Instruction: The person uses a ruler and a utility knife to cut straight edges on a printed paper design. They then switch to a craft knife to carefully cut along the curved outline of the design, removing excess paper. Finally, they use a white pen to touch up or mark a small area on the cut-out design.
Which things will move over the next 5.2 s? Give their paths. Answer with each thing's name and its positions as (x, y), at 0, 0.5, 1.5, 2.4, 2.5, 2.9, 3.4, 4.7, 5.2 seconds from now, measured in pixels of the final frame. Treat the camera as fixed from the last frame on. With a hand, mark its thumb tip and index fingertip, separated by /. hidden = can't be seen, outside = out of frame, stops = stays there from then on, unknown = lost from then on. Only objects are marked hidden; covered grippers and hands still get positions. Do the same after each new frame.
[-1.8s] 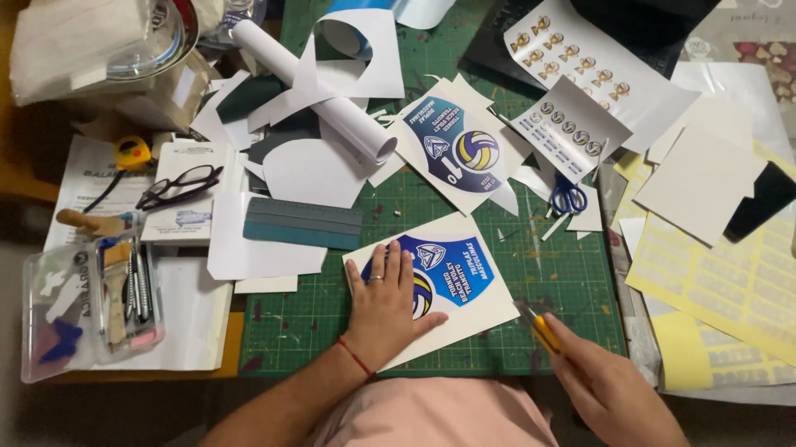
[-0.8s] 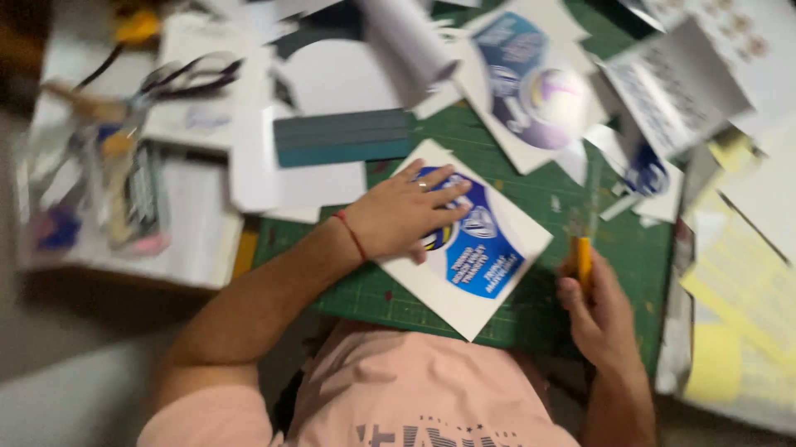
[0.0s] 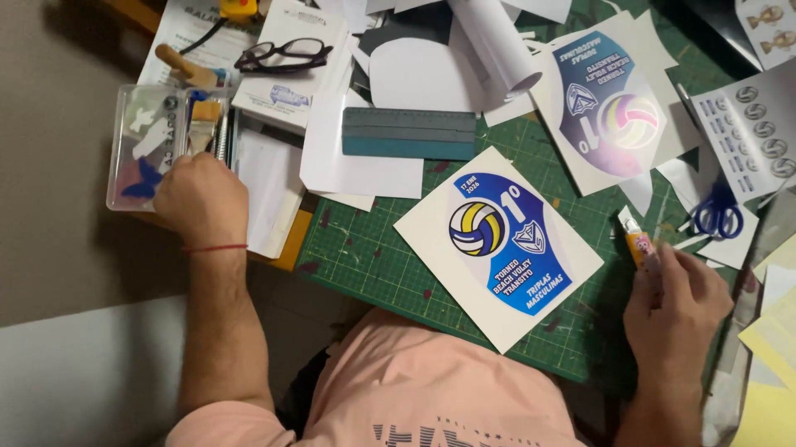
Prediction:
yellow utility knife: (643, 252) (663, 263) stops
slim silver craft knife: (221, 139) (587, 304) (579, 329) (586, 317) (586, 315) (582, 299) (569, 303) (569, 313) (556, 302)
slim dark metal craft knife: (228, 144) (228, 144) (228, 144) (228, 144) (228, 144) (224, 138) (223, 141) (568, 288) (548, 289)
left hand: (211, 169)/(211, 177) (562, 336)/(553, 329) (522, 417)/(548, 396) (207, 163)/(200, 160) (210, 161)/(199, 161) (212, 171)/(206, 171) (204, 163)/(213, 161) (525, 356)/(528, 350) (536, 379)/(512, 353)
right hand: (649, 266)/(661, 246) (572, 302)/(540, 272) (586, 321)/(556, 304) (589, 307)/(568, 331) (588, 309)/(571, 331) (574, 313)/(570, 269) (564, 315)/(555, 276) (536, 322)/(537, 264) (532, 316)/(532, 263)

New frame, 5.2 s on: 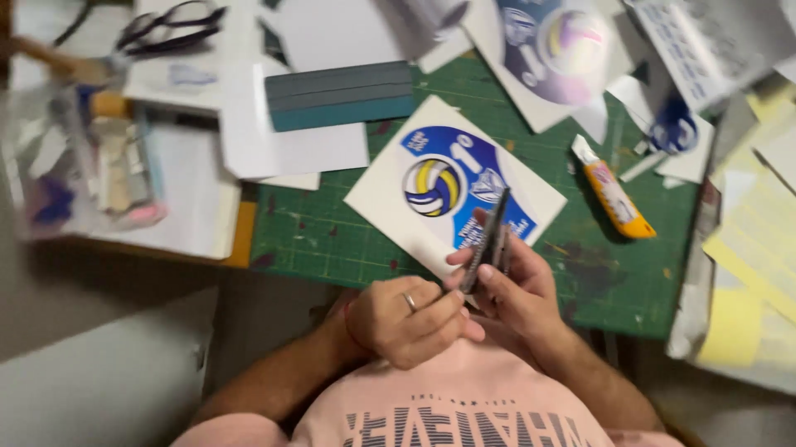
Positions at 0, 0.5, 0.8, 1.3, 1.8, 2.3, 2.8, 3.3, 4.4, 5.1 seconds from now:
slim silver craft knife: (501, 252) (485, 257) (485, 253) (490, 254) (523, 267) (544, 285) (577, 285) (562, 232) (576, 245) (614, 255)
slim dark metal craft knife: (486, 241) (467, 244) (467, 242) (471, 243) (486, 250) (509, 274) (537, 257) (553, 210) (554, 212) (563, 244)
wooden-handled paintbrush: (114, 149) (113, 147) (59, 152) (90, 150) (139, 174) stops
left hand: (487, 334)/(460, 313) (131, 189)/(109, 181) (61, 195)/(63, 182) (93, 190)/(83, 178) (448, 250)/(438, 204) (520, 268)/(511, 268) (526, 266)/(514, 252) (498, 203)/(490, 156) stops
right hand: (480, 270)/(477, 215) (466, 268)/(459, 221) (465, 265)/(460, 219) (469, 265)/(457, 239) (490, 257)/(488, 260) (507, 273)/(505, 294) (537, 261)/(532, 271) (557, 226)/(557, 201) (563, 232)/(563, 199) (570, 244)/(558, 224)

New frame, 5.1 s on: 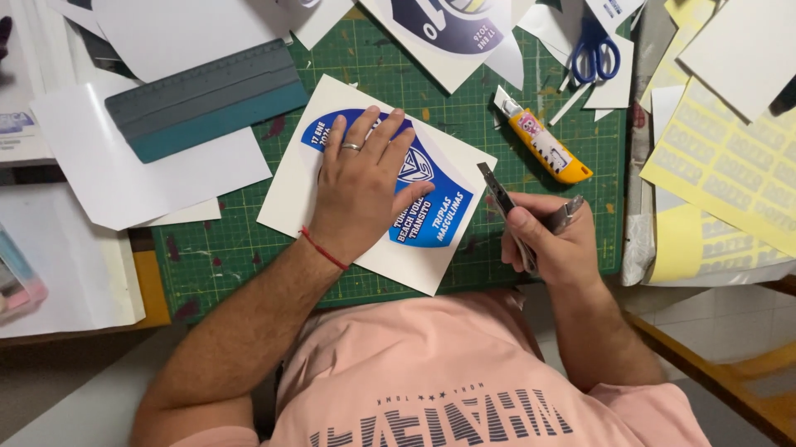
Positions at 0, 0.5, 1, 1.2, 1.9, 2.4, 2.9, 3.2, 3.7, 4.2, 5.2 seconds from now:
yellow utility knife: (542, 139) (542, 139) (542, 139) (542, 139) (542, 139) (536, 139) (541, 128) (537, 132) (527, 132) (513, 123) (510, 111)
slim silver craft knife: (560, 216) (557, 215) (556, 219) (554, 220) (629, 242) (640, 249) (635, 255) (632, 252) (607, 240) (569, 213) (607, 211)
slim dark metal craft knife: (507, 215) (505, 214) (504, 213) (503, 215) (600, 216) (622, 219) (615, 216) (615, 218) (594, 203) (567, 179) (589, 195)
left hand: (431, 183)/(410, 136) (430, 184)/(411, 135) (429, 183)/(410, 135) (430, 183)/(411, 135) (380, 121)/(364, 99) (563, 143)/(560, 137) (565, 147)/(590, 111) (558, 154)/(590, 111) (552, 153)/(588, 116) (547, 137)/(570, 120) (517, 120)/(558, 98)
right hand: (514, 214)/(499, 193) (512, 211)/(497, 190) (510, 215)/(502, 189) (508, 215)/(501, 191) (587, 215)/(596, 191) (602, 216)/(622, 192) (593, 211)/(618, 190) (596, 208)/(617, 188) (587, 202)/(598, 180) (564, 198)/(564, 168) (590, 217)/(576, 176)

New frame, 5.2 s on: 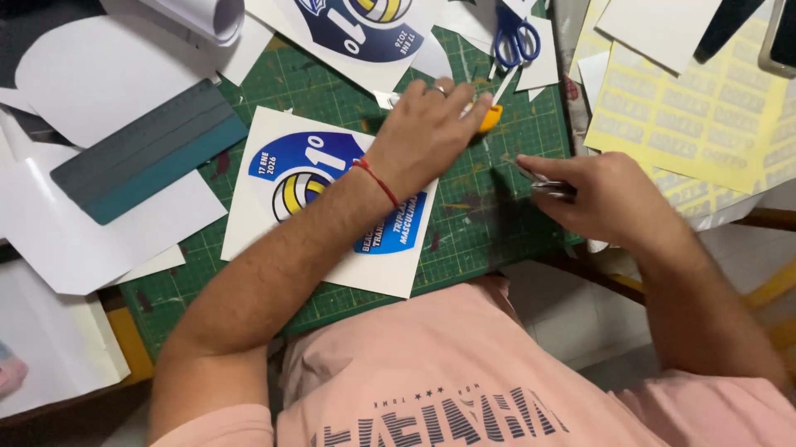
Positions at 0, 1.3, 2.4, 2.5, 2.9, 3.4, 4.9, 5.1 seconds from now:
white sheet with bright blue volleyball design: (332, 201) (332, 201) (332, 201) (332, 201) (332, 201) (332, 201) (327, 218) (333, 221)
yellow utility knife: (445, 110) (459, 82) stops
slim silver craft knife: (555, 189) (587, 208) (454, 212) (444, 203) (432, 194) (456, 213) (513, 175) (487, 161)
slim dark metal craft knife: (535, 176) (542, 199) (426, 193) (417, 182) (413, 173) (437, 192) (502, 173) (475, 157)
left hand: (453, 118)/(486, 91) (388, 176)/(370, 137) (342, 147)/(349, 127) (344, 147)/(348, 129) (342, 149)/(347, 130) (343, 147)/(344, 132) (420, 201)/(380, 158) (439, 212)/(394, 171)
right hand: (540, 198)/(520, 161) (542, 197)/(525, 201) (435, 200)/(415, 175) (428, 193)/(409, 167) (426, 186)/(406, 164) (455, 209)/(435, 186) (461, 186)/(501, 194) (428, 195)/(471, 184)

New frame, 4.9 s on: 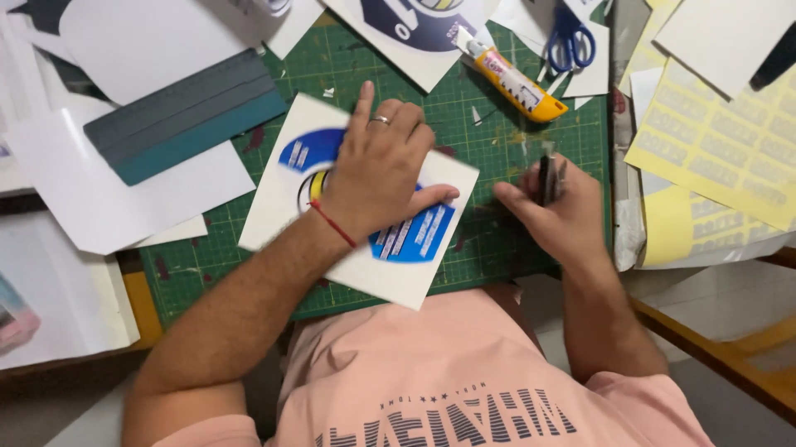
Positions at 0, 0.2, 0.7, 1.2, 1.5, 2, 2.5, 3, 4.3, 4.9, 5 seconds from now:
slim silver craft knife: (557, 181) (536, 163) (532, 159) (518, 205) (471, 217) (446, 207) (480, 233) (520, 152) (617, 182) (515, 174) (483, 163)
slim dark metal craft knife: (546, 178) (523, 158) (519, 156) (489, 190) (447, 193) (424, 179) (456, 200) (514, 127) (659, 118) (533, 159) (497, 146)
left hand: (458, 196)/(423, 147) (480, 209)/(440, 162) (483, 233)/(440, 173) (434, 231)/(431, 125) (425, 226)/(405, 99) (425, 221)/(392, 88) (430, 226)/(395, 92) (431, 227)/(396, 88) (455, 218)/(451, 137) (495, 210)/(492, 196) (486, 195)/(478, 184)
right hand: (500, 186)/(542, 198) (468, 191)/(515, 185) (473, 197)/(510, 185) (486, 203)/(482, 183) (450, 206)/(445, 178) (450, 208)/(429, 169) (491, 231)/(459, 200) (516, 142)/(512, 125) (654, 131)/(632, 135) (512, 177)/(477, 146) (506, 193)/(474, 127)

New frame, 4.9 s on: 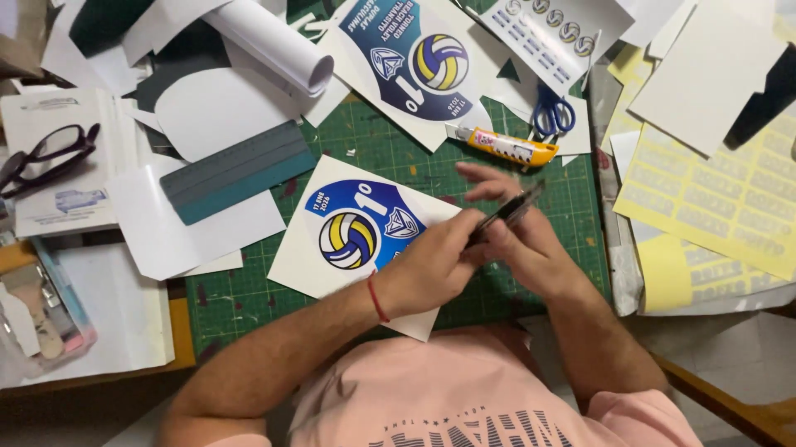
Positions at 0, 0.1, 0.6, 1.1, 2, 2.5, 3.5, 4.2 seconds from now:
slim silver craft knife: (500, 219) (474, 210) (482, 217) (460, 243) (299, 242) (8, 295) hidden hidden
slim dark metal craft knife: (514, 206) (485, 196) (416, 234) (398, 232) (282, 247) outside hidden hidden
left hand: (487, 250)/(485, 238) (477, 237)/(470, 227) (423, 247)/(433, 237) (396, 224)/(409, 265) (312, 254)/(326, 262) (39, 301)/outside (310, 263)/(310, 252) (391, 273)/(390, 260)
right hand: (491, 219)/(466, 196) (487, 232)/(464, 181) (497, 206)/(469, 205) (470, 248)/(456, 230) (383, 333)/(358, 258) (460, 253)/(451, 232) (533, 221)/(532, 203) (532, 251)/(530, 244)

